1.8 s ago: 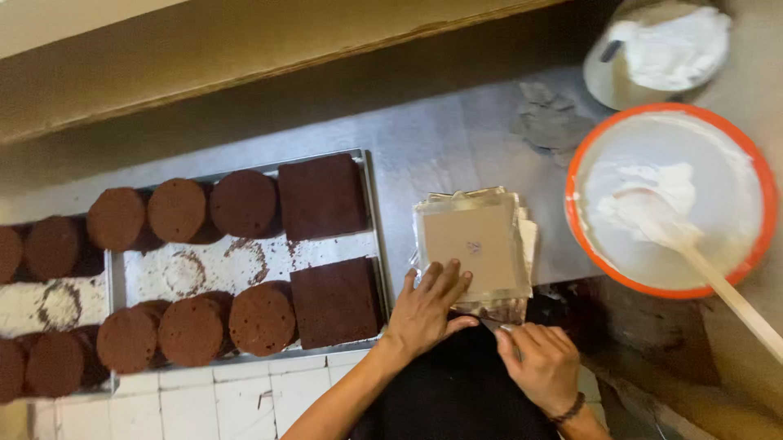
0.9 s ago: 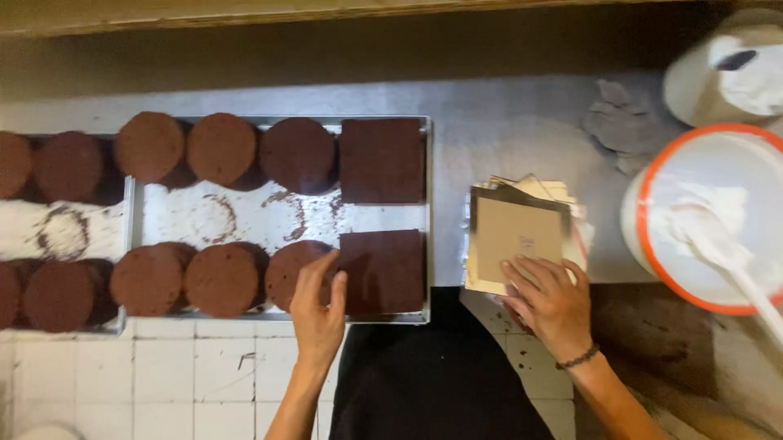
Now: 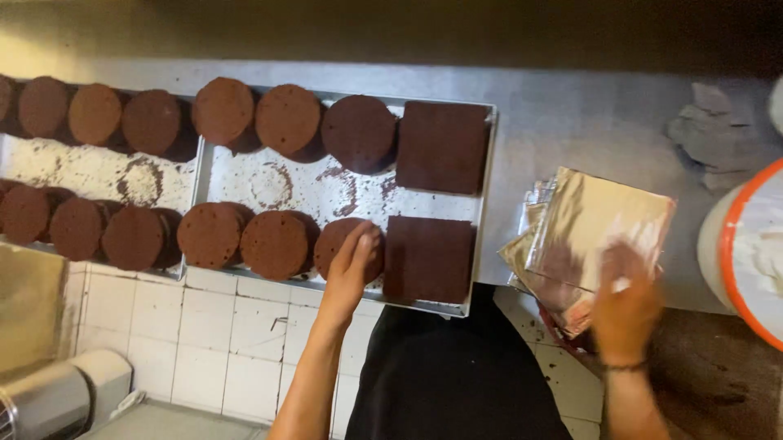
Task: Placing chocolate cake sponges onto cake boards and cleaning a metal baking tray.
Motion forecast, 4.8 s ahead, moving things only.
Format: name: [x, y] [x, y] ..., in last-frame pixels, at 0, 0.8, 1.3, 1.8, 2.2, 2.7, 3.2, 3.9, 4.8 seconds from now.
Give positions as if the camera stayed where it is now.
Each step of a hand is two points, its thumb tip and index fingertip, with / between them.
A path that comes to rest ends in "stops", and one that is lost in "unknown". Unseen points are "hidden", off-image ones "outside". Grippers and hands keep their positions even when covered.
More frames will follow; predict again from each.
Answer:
square chocolate sponge cake: [428, 259] [422, 258] [502, 257] [584, 253] [576, 257] [591, 246] [559, 226] [560, 222] [502, 327]
square gold foil cake board: [602, 232] [599, 213] [599, 213] [599, 213] [599, 213] [599, 213] [581, 218] [606, 233] [523, 307]
left hand: [364, 239]/[368, 221] [419, 204]/[384, 192] [473, 170]/[442, 170] [572, 156]/[521, 173] [565, 158]/[520, 172] [480, 204]/[476, 191] [495, 250]/[496, 234] [501, 256]/[501, 237] [484, 268]/[497, 226]
right hand: [608, 255]/[614, 244] [466, 235]/[480, 225] [606, 236]/[592, 213] [740, 219]/[677, 216] [705, 253]/[664, 248] [662, 289]/[661, 275] [612, 292]/[618, 279] [618, 295]/[616, 262] [567, 359]/[555, 329]

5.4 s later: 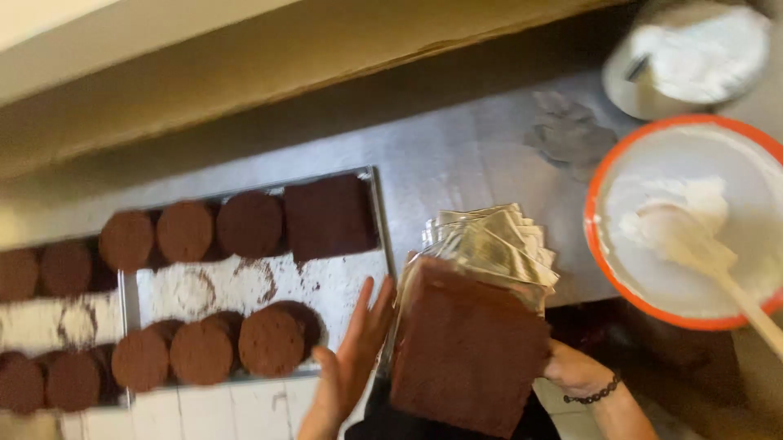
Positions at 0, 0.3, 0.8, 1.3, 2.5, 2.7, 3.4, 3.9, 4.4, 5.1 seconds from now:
square chocolate sponge cake: [469, 352] [506, 328] [473, 296] [458, 275] [454, 239] [466, 238] [457, 251] [419, 267] [443, 256] [422, 51]
square gold foil cake board: [465, 336] [484, 313] [461, 282] [451, 265] [448, 242] [457, 240] [443, 251] [422, 250] [449, 245] [422, 86]
left hand: [312, 343]/[366, 274] [308, 361]/[361, 283] [301, 322]/[358, 258] [316, 291]/[362, 239] [459, 320]/[367, 268] [440, 334]/[370, 282] [403, 342]/[346, 276] [361, 330]/[323, 268] [375, 311]/[344, 257] [302, 345]/[240, 331]
right hand: [521, 365]/[507, 338] [543, 348]/[527, 329] [516, 321]/[497, 297] [493, 304]/[478, 283] [480, 299]/[466, 273] [489, 299]/[472, 275] [479, 312]/[468, 272] [462, 318]/[454, 314] [477, 303]/[466, 279] [410, 135]/[429, 126]

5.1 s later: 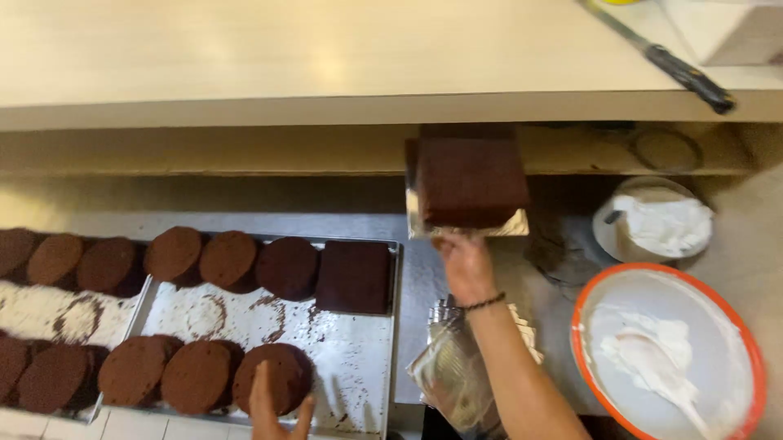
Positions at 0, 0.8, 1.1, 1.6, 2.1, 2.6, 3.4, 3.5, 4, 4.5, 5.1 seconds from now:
square chocolate sponge cake: [470, 180] [455, 171] stops
square chocolate sponge cake: [354, 277] [354, 277] [360, 296] [375, 322] [478, 409] [469, 391] [464, 374] [464, 374] [505, 371] [497, 367] [510, 372]
square gold foil cake board: [466, 202] [459, 182] stops
square gold foil cake board: [462, 373] [462, 373] [462, 373] [462, 373] [462, 373] [462, 373] [462, 373] [462, 373] [517, 370] stops
left hand: [308, 399]/[259, 368] [306, 311]/[307, 301] [324, 296]/[326, 299] [316, 337]/[334, 334] [389, 414]/[417, 417] [389, 411]/[418, 408] [338, 343]/[332, 349] [326, 328]/[322, 317] [495, 306]/[496, 301] [488, 309]/[486, 301] [445, 338]/[446, 325]
right hand: [448, 233]/[462, 231] [409, 285]/[412, 278] [389, 278]/[406, 268] [440, 287]/[444, 269] [559, 432]/[549, 397] [534, 348]/[525, 332] outside outside [517, 436]/[506, 424] [511, 437]/[515, 429] outside

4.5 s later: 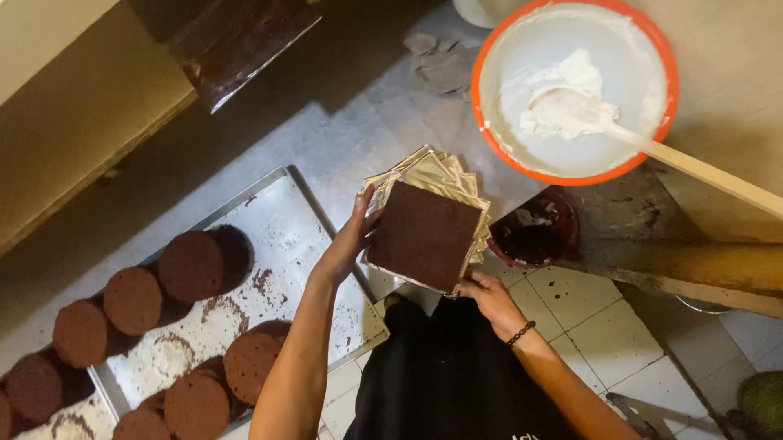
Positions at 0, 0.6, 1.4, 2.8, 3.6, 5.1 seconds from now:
square chocolate sponge cake: [423, 236] [438, 232] [464, 310] [469, 287] [435, 271] [398, 237]
square gold foil cake board: [426, 232] [432, 231] [456, 292] [450, 277] [423, 269] [384, 244]
left hand: [358, 197]/[372, 185] [356, 242]/[355, 228] [368, 342]/[373, 301] [330, 331]/[315, 282] [358, 316]/[301, 256] [308, 279]/[299, 273]
right hand: [460, 287]/[467, 275] [468, 292]/[461, 290] [526, 326]/[511, 312] [504, 306]/[486, 299] [475, 298]/[459, 283] [431, 279]/[413, 257]

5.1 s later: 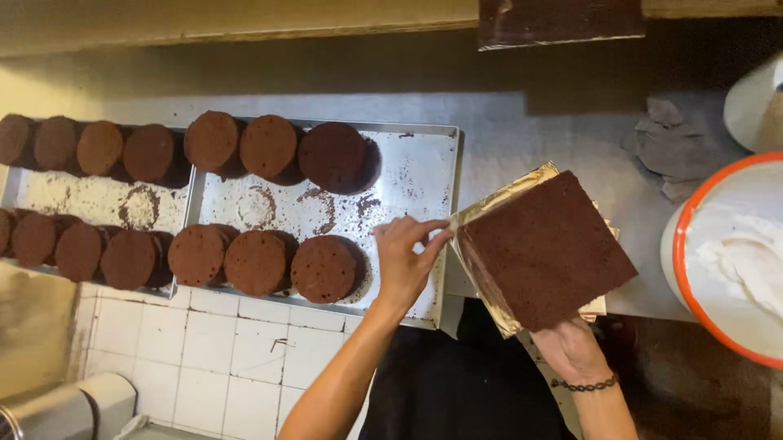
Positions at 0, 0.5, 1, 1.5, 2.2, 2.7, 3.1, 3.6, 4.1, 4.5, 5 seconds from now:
square chocolate sponge cake: [546, 251] [556, 258] [518, 251] [486, 245] [398, 7] [409, 5] stops
round chocolate sponge cake: [327, 268] [327, 268] [327, 268] [327, 268] [327, 268] [327, 268] [327, 268] [340, 260] [554, 254] [555, 244] [574, 241]
square gold foil cake board: [529, 248] [533, 244] [501, 238] [473, 233] [403, 36] [398, 26] stops
left hand: [452, 237]/[446, 226] [327, 225]/[324, 224] [349, 261]/[351, 233] [343, 254]/[333, 217] [321, 302]/[331, 292] [324, 307]/[320, 303] [280, 301]/[290, 284] [280, 281]/[307, 268] [470, 235]/[486, 229] [486, 207]/[495, 206] [548, 169]/[555, 181]

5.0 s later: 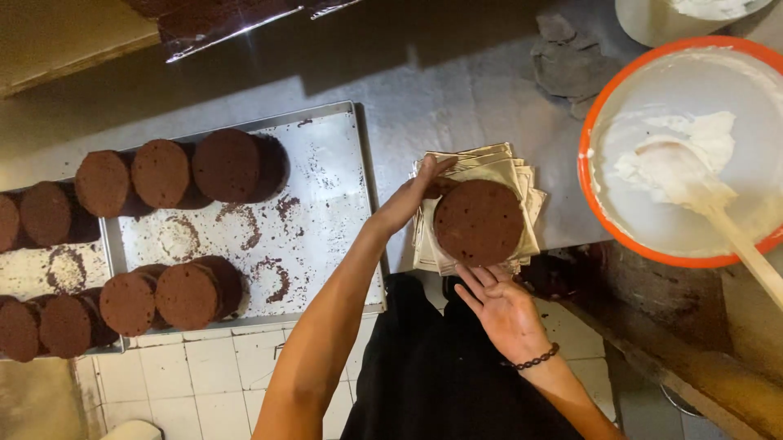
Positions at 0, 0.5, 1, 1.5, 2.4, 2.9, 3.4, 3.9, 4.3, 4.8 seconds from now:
round chocolate sponge cake: [478, 222] [475, 218] [460, 229] [465, 234] [483, 234] [392, 312] [337, 315] [292, 292] [99, 145] [75, 70]
square gold foil cake board: [477, 220] [477, 220] [460, 228] [465, 230] [475, 236] [396, 285] [329, 298] [286, 280] [113, 151] [91, 88]
left hand: [429, 159]/[454, 160] [427, 161]/[446, 157] [408, 271]/[405, 242] [438, 288]/[424, 242] [426, 278]/[421, 256] [318, 323]/[309, 288] [274, 328]/[270, 306] [267, 295]/[257, 287] [260, 320]/[245, 291] [220, 286]/[223, 265]
right hand: [488, 290]/[480, 265] [491, 281]/[478, 252] [527, 249]/[535, 234] [514, 259]/[517, 252] [529, 277]/[526, 245] [432, 328]/[434, 274] [344, 344]/[344, 290] [289, 306]/[291, 235] [147, 218]/[150, 179] [120, 119]/[143, 103]

